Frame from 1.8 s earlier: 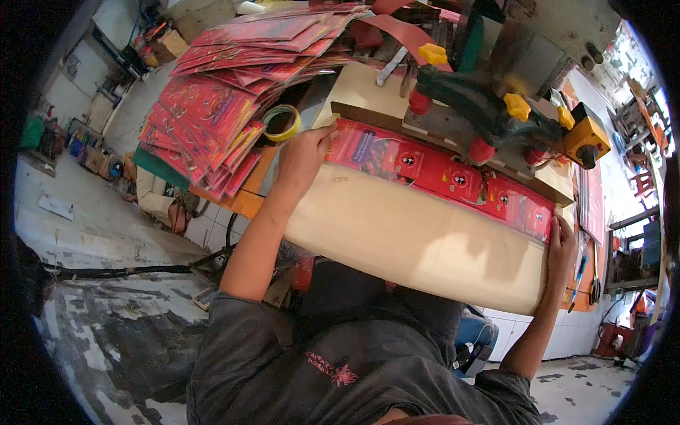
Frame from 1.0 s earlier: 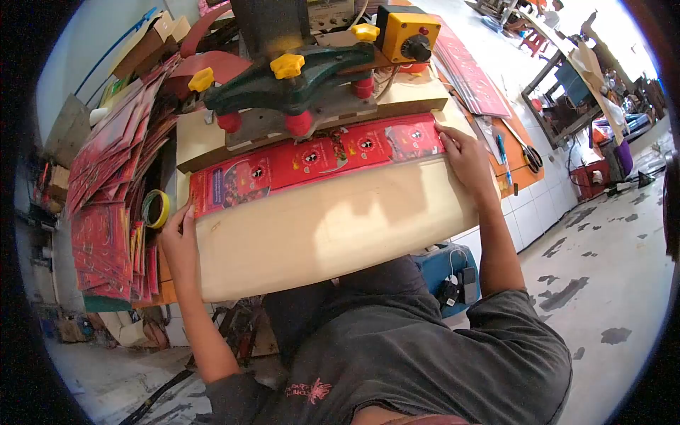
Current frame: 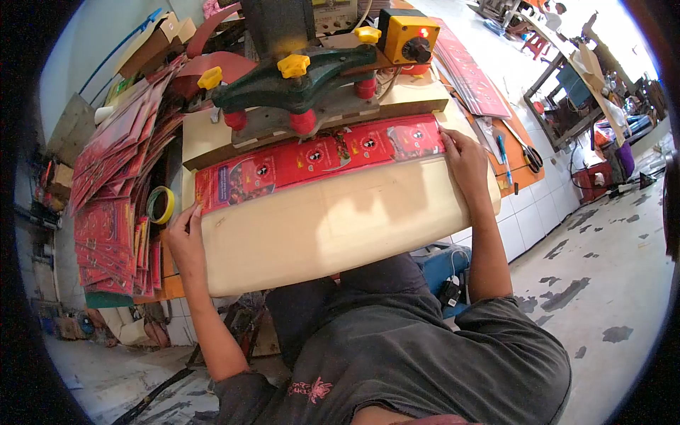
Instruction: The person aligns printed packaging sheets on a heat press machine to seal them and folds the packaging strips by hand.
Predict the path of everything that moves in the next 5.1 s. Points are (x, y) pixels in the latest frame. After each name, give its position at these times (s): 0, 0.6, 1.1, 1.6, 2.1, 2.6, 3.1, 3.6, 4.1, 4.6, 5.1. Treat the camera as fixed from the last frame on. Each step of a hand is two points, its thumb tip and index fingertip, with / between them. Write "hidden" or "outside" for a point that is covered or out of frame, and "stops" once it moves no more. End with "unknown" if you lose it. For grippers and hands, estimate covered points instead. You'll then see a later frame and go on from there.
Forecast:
long red printed packaging strip: (314, 157) (315, 157) (315, 157) (311, 159) (314, 158) (314, 158) (315, 158) (311, 158) (311, 159) (322, 195) (326, 233)
left hand: (196, 210)/(195, 204) (197, 210)/(196, 204) (197, 210)/(195, 204) (196, 210)/(194, 205) (197, 208)/(193, 202) (204, 196)/(198, 186) (205, 198)/(199, 185) (202, 195)/(193, 183) (201, 196)/(195, 188) (197, 236)/(188, 224) (182, 293)/(169, 286)
right hand: (446, 136)/(444, 130) (445, 136)/(443, 130) (446, 136)/(443, 131) (445, 134)/(443, 130) (446, 136)/(445, 130) (439, 128)/(439, 124) (438, 129)/(440, 126) (439, 128)/(442, 116) (445, 126)/(446, 117) (474, 146)/(460, 137) (446, 184)/(435, 172)

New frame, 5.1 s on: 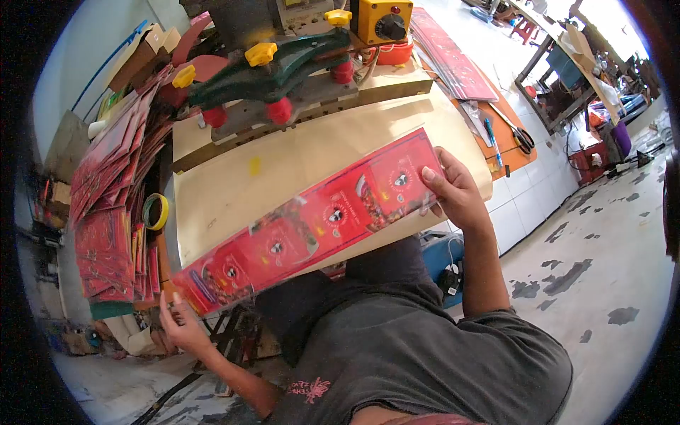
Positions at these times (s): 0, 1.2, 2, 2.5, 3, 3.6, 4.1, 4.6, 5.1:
long red printed packaging strip: (310, 225) (303, 277) (305, 282) (294, 282) (420, 214) (491, 193) (435, 193) (342, 153) (135, 245)
left hand: (179, 295)/(167, 288) (312, 195)/(311, 186) (309, 197)/(305, 191) (252, 202)/(245, 193) (130, 288)/(126, 285) (127, 326)/(125, 327) (155, 289)/(146, 284) (296, 257)/(284, 230) (189, 281)/(172, 257)
right hand: (427, 168)/(417, 158) (352, 226)/(351, 216) (344, 227)/(344, 221) (348, 225)/(342, 221) (541, 127)/(527, 110) (583, 157)/(573, 150) (537, 102)/(516, 90) (371, 193)/(356, 188) (346, 292)/(339, 282)

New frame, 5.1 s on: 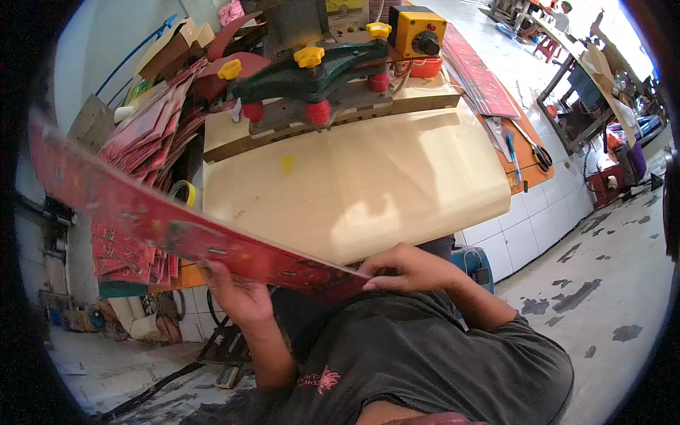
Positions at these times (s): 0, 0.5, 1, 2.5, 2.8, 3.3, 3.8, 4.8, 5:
long red printed packaging strip: (165, 223) (315, 207) (345, 191) (345, 186) (343, 198) (346, 179) (341, 150) (330, 150) (328, 155)
left hand: (215, 265)/(200, 240) (173, 248)/(173, 237) (198, 240)/(192, 236) (190, 207)/(196, 202) (182, 210)/(188, 206) (212, 215)/(214, 210) (220, 178)/(218, 175) stops
right hand: (368, 289)/(362, 279) (473, 155)/(462, 160) (483, 149)/(474, 149) (485, 133)/(476, 138) (488, 132)/(477, 139) (470, 154)/(472, 161) (452, 127)/(448, 122) stops

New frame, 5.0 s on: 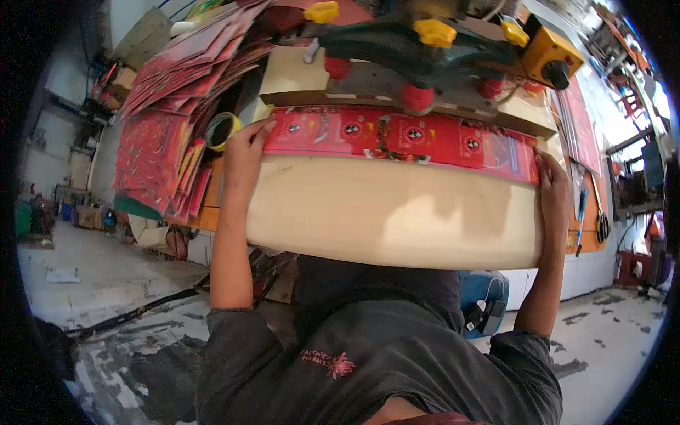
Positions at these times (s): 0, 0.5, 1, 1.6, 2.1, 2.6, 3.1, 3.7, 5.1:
left hand: (271, 124)/(268, 121) (271, 124)/(269, 118) (274, 132)/(269, 126) (270, 146)/(267, 139) stops

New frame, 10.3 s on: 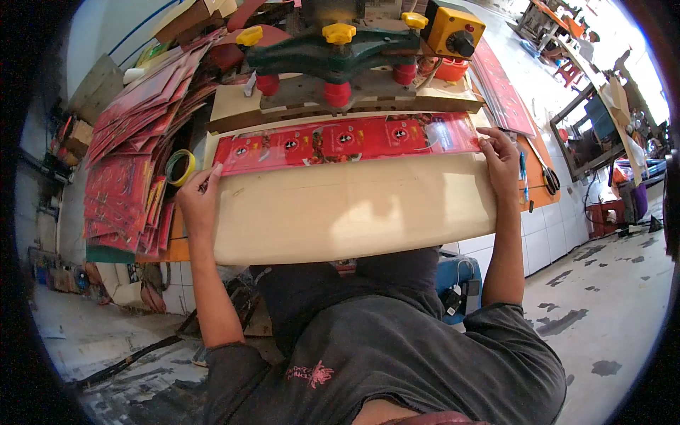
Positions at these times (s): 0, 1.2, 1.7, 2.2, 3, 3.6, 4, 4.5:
long red printed packaging strip: (344, 140) (337, 198) (307, 205) (335, 203) (366, 201) (358, 206) (348, 207) (322, 208)
left hand: (217, 168)/(214, 166) (193, 236)/(193, 234) (161, 259)/(151, 252) (181, 267)/(177, 246) (232, 244)/(229, 225) (254, 233)/(257, 217) (256, 227)/(258, 209) (253, 216)/(263, 203)
right hand: (480, 141)/(479, 129) (495, 140)/(482, 133) (458, 152)/(456, 143) (396, 166)/(406, 153) (279, 192)/(267, 173) (229, 185)/(224, 175) (234, 178)/(234, 172) (236, 157)/(234, 151)

